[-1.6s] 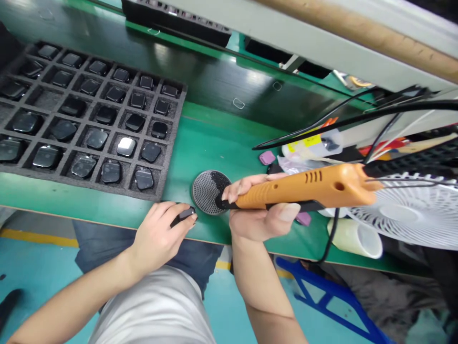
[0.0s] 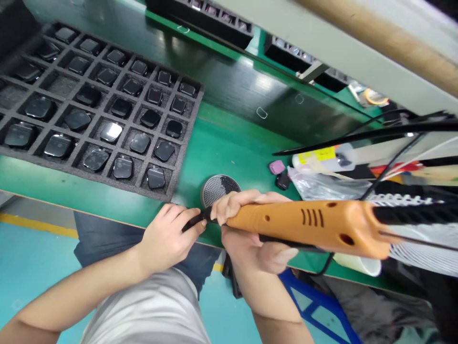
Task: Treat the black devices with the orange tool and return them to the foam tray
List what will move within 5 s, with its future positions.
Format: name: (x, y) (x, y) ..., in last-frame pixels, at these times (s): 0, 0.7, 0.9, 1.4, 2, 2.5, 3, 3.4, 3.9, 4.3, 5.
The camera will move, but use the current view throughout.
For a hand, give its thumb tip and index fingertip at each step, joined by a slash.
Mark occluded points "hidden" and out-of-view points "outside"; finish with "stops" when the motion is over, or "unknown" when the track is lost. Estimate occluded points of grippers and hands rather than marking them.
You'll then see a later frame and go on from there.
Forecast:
orange electric screwdriver: (301, 223) (329, 211) (330, 210) (336, 239) (314, 239) (333, 222) (324, 205) (361, 230) (329, 237) (322, 237) (307, 232)
left hand: (198, 229)/(205, 224) (199, 236)/(203, 224) (196, 233)/(204, 225) (203, 234)/(206, 226) (203, 234)/(206, 225) (206, 236)/(205, 222) (200, 230)/(202, 222) stops
right hand: (312, 264)/(267, 204) (327, 226)/(290, 193) (337, 231)/(296, 196) (338, 274)/(279, 210) (336, 283)/(265, 210) (336, 246)/(283, 198) (321, 220)/(287, 191) (357, 247)/(307, 202) (336, 270)/(276, 210) (326, 269)/(270, 209) (321, 273)/(265, 207)

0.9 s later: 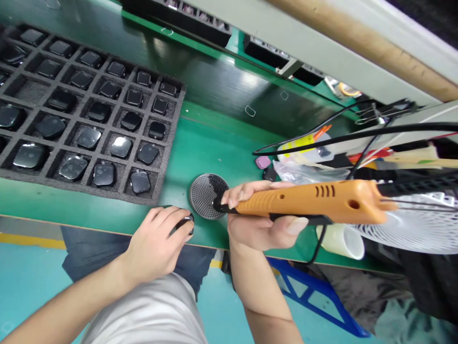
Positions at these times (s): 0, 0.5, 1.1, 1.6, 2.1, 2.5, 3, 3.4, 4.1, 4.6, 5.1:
orange electric screwdriver: (306, 202) (308, 232) (289, 233) (307, 214) (301, 197) (333, 220) (301, 230) (295, 231) (281, 227) (299, 196) (323, 213)
left hand: (186, 234)/(194, 225) (193, 234)/(196, 226) (194, 234)/(196, 225) (197, 236)/(195, 222) (190, 231)/(192, 222) stops
right hand: (312, 223)/(276, 190) (311, 267)/(257, 206) (309, 277)/(244, 207) (309, 239)/(262, 194) (297, 213)/(267, 185) (330, 238)/(284, 195) (308, 264)/(254, 206) (300, 263)/(249, 206) (295, 268)/(243, 204) (294, 213)/(264, 184) (318, 232)/(278, 192)

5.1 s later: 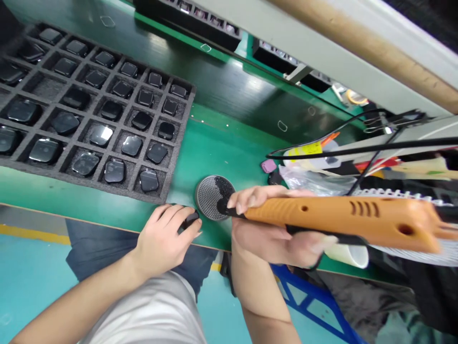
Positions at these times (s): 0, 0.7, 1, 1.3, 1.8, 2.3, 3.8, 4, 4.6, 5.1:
orange electric screwdriver: (335, 218) (308, 231) (305, 233) (294, 229) (316, 227) hidden (314, 204) (312, 203) (318, 208) (340, 241)
black square device: (190, 221) (189, 222) (190, 222) (193, 222) (192, 219) (46, 86) stops
black square device: (10, 73) (10, 73) (10, 73) (10, 73) (10, 73) (10, 73) (114, 147) (185, 222) (186, 219) (190, 222)
left hand: (195, 230)/(200, 222) (198, 231)/(201, 223) (198, 232)/(202, 224) (200, 231)/(195, 222) (195, 227)/(194, 222) (116, 150)/(126, 143) (112, 164)/(124, 146) (178, 229)/(192, 223) (184, 226)/(196, 221) (194, 231)/(201, 225)
right hand: (331, 237)/(289, 195) (304, 265)/(261, 206) (334, 272)/(259, 204) (293, 270)/(252, 204) (311, 257)/(265, 203) unknown

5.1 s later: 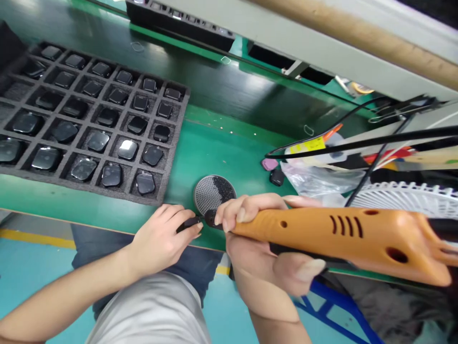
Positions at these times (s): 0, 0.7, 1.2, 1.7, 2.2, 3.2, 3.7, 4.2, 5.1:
orange electric screwdriver: (329, 236) (287, 223) (280, 222) (322, 208) (320, 208) (306, 235) (298, 238) (289, 234) (327, 216)
left hand: (193, 233)/(201, 226) (194, 232)/(203, 225) (190, 230)/(203, 224) (184, 230)/(200, 226) (196, 239)/(199, 228) (198, 240)/(202, 230) (198, 239)/(202, 229) (197, 238)/(202, 229) (196, 236)/(197, 225)
right hand: (333, 282)/(293, 203) (277, 259)/(260, 197) (281, 263)/(256, 200) (311, 217)/(295, 190) (308, 218)/(292, 189) (303, 281)/(273, 208) (285, 280)/(260, 208) (291, 281)/(255, 207) (315, 228)/(296, 196)

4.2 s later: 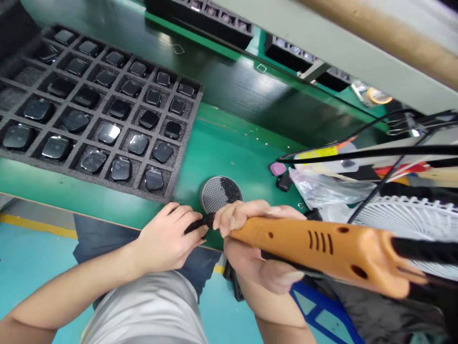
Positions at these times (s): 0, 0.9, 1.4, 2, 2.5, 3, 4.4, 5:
orange electric screwdriver: (311, 246) (347, 229) (388, 249) (343, 256) (327, 263) (317, 253) (376, 228) (341, 218)
left hand: (201, 238)/(206, 229) (201, 236)/(202, 225) (195, 237)/(208, 229) (196, 237)/(207, 229) (198, 237)/(208, 229) (200, 236)/(209, 228) (198, 234)/(205, 226) (185, 232)/(205, 234)
right hand: (312, 295)/(273, 215) (333, 240)/(312, 205) (371, 266)/(337, 214) (344, 298)/(297, 222) (330, 305)/(288, 228) (370, 307)/(283, 221) (328, 234)/(333, 198) (330, 230)/(312, 196)

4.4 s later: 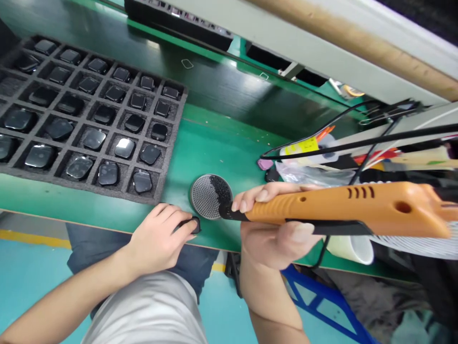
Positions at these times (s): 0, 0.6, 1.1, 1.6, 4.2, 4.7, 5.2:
orange electric screwdriver: (340, 210) (315, 204) (307, 202) (316, 241) hidden (268, 215) (339, 207)
left hand: (191, 232)/(197, 224) (178, 231)/(198, 232) (194, 242)/(196, 230) (197, 240)/(199, 228) unknown
right hand: (299, 219)/(305, 186) (304, 216)/(290, 186) (300, 215)/(283, 185) (343, 289)/(284, 209) unknown

